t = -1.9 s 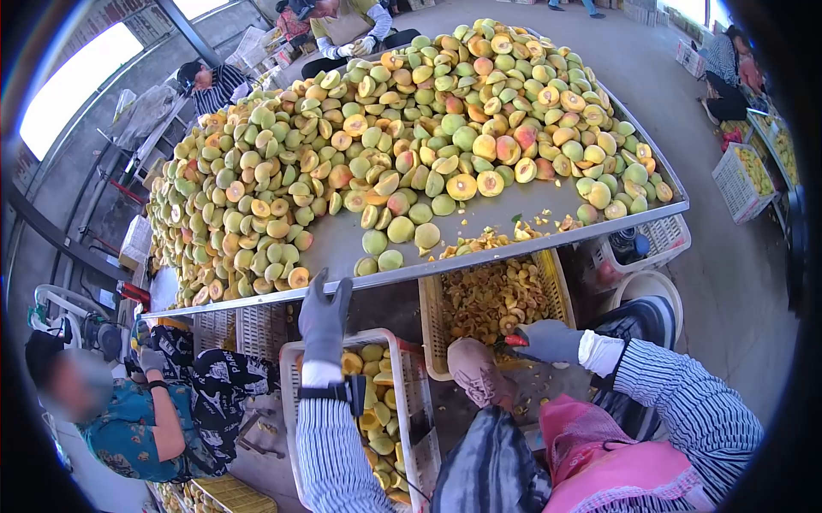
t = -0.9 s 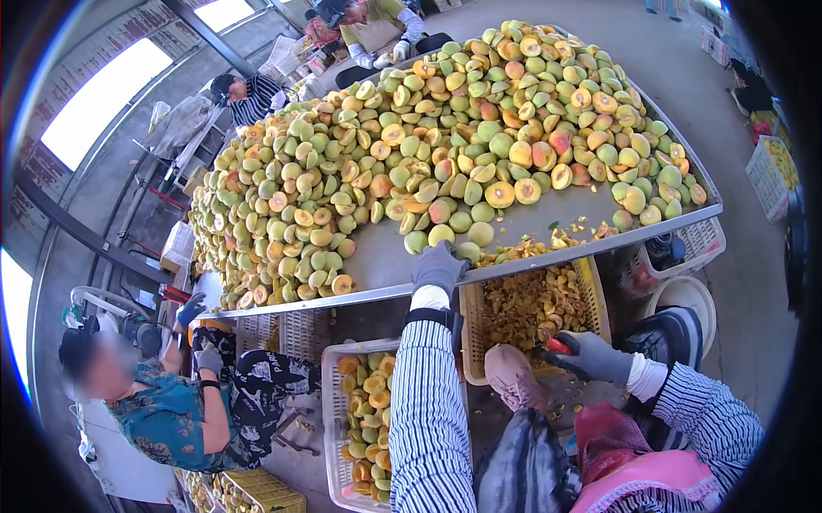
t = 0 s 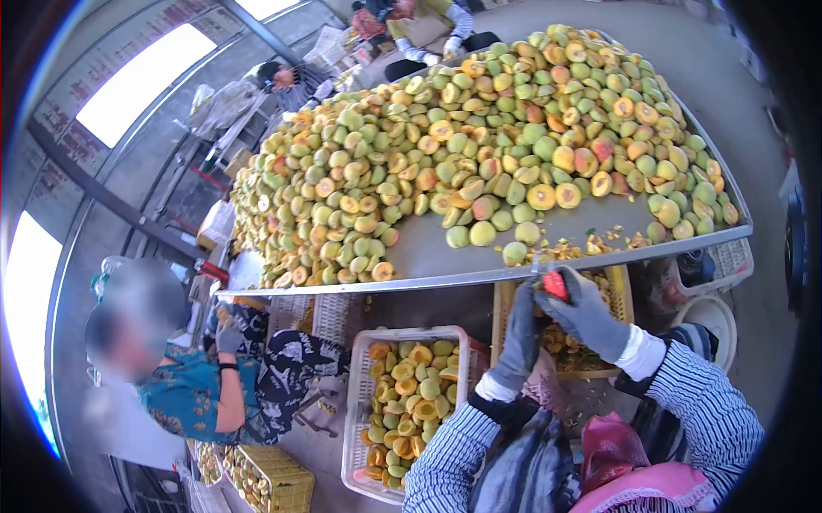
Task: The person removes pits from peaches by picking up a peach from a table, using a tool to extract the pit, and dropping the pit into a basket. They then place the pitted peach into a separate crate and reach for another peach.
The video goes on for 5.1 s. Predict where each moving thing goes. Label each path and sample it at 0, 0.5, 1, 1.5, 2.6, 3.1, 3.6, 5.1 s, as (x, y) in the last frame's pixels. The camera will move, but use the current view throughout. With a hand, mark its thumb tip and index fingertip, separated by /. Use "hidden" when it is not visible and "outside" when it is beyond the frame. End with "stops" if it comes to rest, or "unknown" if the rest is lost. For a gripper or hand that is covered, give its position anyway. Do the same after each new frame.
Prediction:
red-handled pitting tool: (554, 283) (537, 323) (538, 330) (563, 343) (546, 321) (555, 309) (536, 325) (551, 308)
yellow-green peach half: hidden (515, 307) (523, 310) (538, 309) (514, 319) (512, 320) (518, 334) hidden
pale green peach half: (515, 253) (515, 253) (515, 253) (515, 253) (515, 253) (515, 253) (515, 253) (529, 289)
left hand: (522, 290)/(537, 279) (492, 300)/(517, 288) (513, 302)/(521, 293) (525, 289)/(538, 292) (489, 302)/(520, 308) (485, 311)/(511, 307) (496, 317)/(520, 325) (524, 305)/(511, 273)
right hand: (541, 298)/(546, 285) (528, 338)/(541, 326) (528, 341)/(536, 327) (550, 323)/(544, 360) (537, 340)/(545, 314) (545, 329)/(552, 302) (555, 324)/(556, 310) (542, 293)/(530, 294)

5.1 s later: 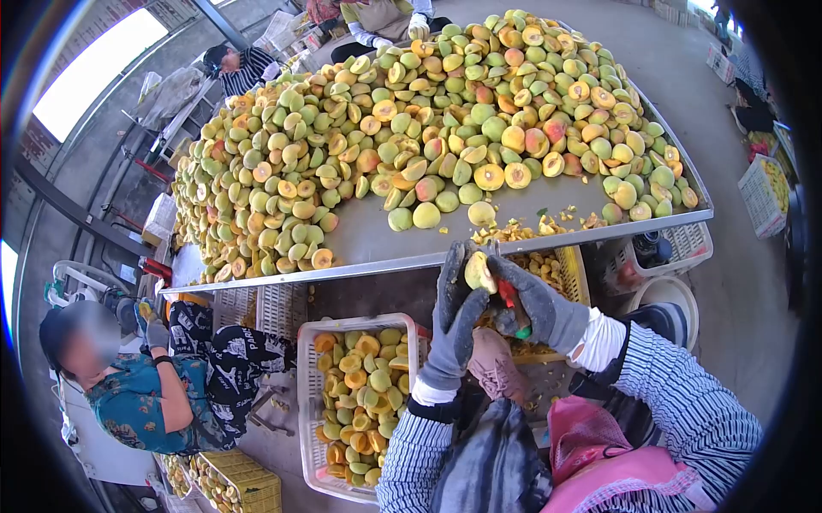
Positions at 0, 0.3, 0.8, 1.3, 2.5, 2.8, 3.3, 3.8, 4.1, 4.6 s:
red-handled pitting tool: (506, 291) (487, 298) (472, 322) (496, 350) (495, 299) (519, 298) (519, 326) (537, 344) (524, 354) (551, 352)
pale green peach half: (479, 272) (441, 284) (449, 308) (461, 313) (470, 308) (414, 333) hidden hidden hidden hidden
left hand: (476, 288)/(459, 254) (433, 284)/(431, 264) (454, 298)/(446, 286) (463, 292)/(456, 293) (439, 293)/(458, 288) (394, 316)/(405, 313) (393, 390)/(373, 368) (357, 467)/(326, 457) (390, 440)/(368, 421) (409, 469)/(400, 452)
right hand: (495, 275)/(481, 277) (472, 317)/(481, 294) (462, 338)/(472, 313) (478, 335)/(480, 358) (498, 308)/(504, 290) (517, 309)/(528, 291) (512, 341)/(523, 324) (527, 358)/(538, 350) (516, 367)/(526, 356) (541, 366)/(551, 358)

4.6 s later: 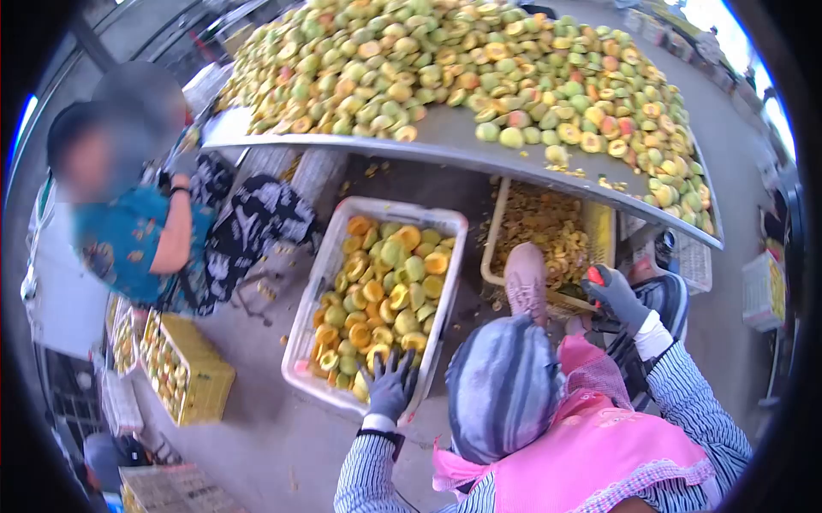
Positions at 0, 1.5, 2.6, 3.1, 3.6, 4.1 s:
red-handled pitting tool: (595, 276) (656, 257) (445, 121) stops
left hand: (415, 373)/(410, 353) (559, 281)/(545, 242) (457, 126)/(444, 131) stops
right hand: (585, 285)/(591, 283) (646, 261)/(644, 243) (632, 93)/(626, 91) (624, 53)/(621, 50) (598, 60)/(595, 60) (610, 74)/(608, 75)

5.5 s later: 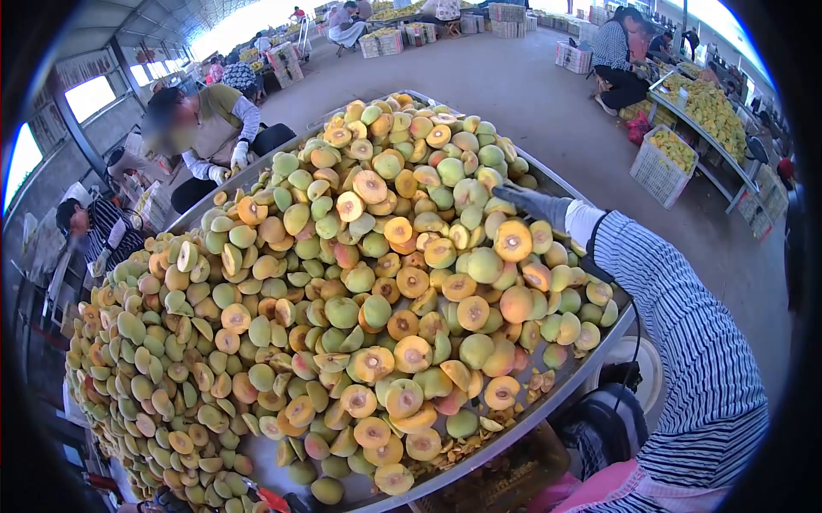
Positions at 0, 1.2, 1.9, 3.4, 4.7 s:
red-handled pitting tool: (270, 498) (266, 495) (275, 495) hidden (484, 430)
right hand: (505, 223)/(486, 192) (394, 188)/(405, 174) (410, 362)/(410, 313) (601, 476)/(591, 461) (479, 448)/(480, 416)

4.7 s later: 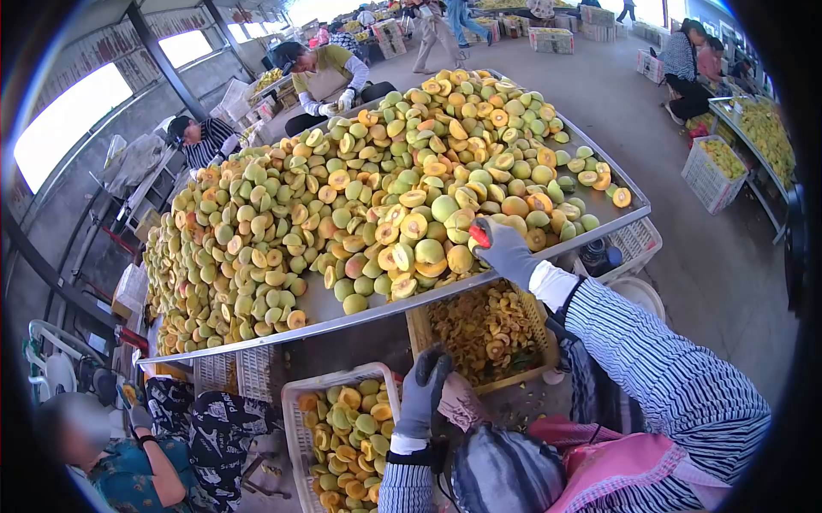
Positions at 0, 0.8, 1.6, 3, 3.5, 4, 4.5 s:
red-handled pitting tool: (479, 236) (434, 366) (472, 329) (474, 309) (473, 323) (503, 287) (513, 218)
orange-yellow peach half: hidden (408, 358) (451, 315) (459, 318) (453, 332) (403, 350) hidden
left hand: (446, 362)/(440, 346) (412, 351)/(406, 338) (443, 301)/(447, 298) (436, 299)/(452, 297) (431, 317)/(456, 320) (385, 337)/(397, 335) (392, 314)/(402, 309)
right hand: (474, 250)/(478, 225) (430, 382)/(439, 359) (466, 344)/(473, 333) (470, 323)/(472, 299) (485, 329)/(482, 312) (503, 297)/(506, 276) (507, 235)/(515, 207)

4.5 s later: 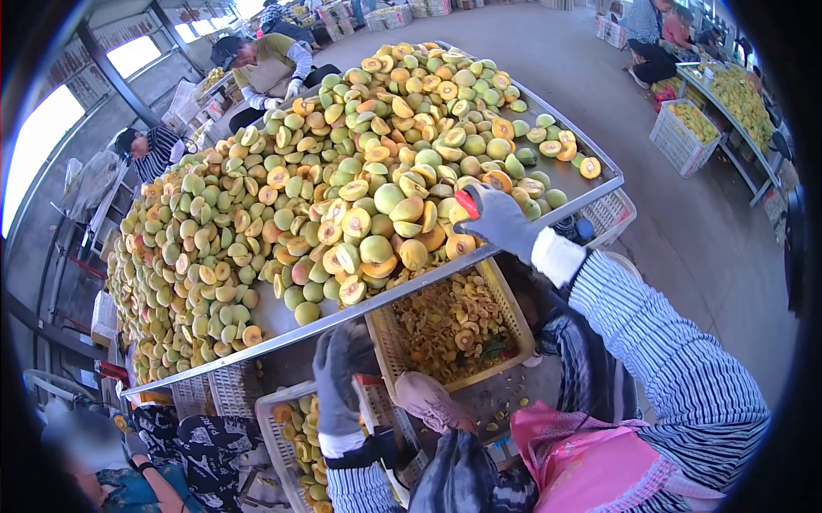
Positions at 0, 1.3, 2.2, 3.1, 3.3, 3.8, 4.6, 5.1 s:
red-handled pitting tool: (466, 204) (411, 346) (439, 360) (432, 342) (444, 334) (422, 310) (451, 264) (423, 244)
red-blushed orange peach half: hidden (386, 337) (395, 337) (368, 335) (369, 331) (395, 331) (335, 403) hidden
orange peach half: (461, 245) (461, 245) (461, 245) (461, 245) (461, 245) (461, 245) (461, 245) (401, 262)
left hand: (336, 334)/(348, 323) (353, 331)/(371, 322) (395, 322)/(368, 306) (331, 315)/(364, 313) (333, 327)/(362, 315) (382, 336)/(379, 320) (333, 403)/(325, 389) (383, 316)/(358, 290)
right hand: (461, 224)/(467, 192) (404, 361)/(414, 353) (426, 367)/(408, 361) (430, 361)/(440, 344) (437, 357)/(450, 349) (415, 329)/(419, 303) (449, 279)/(453, 250) (408, 254)/(409, 258)

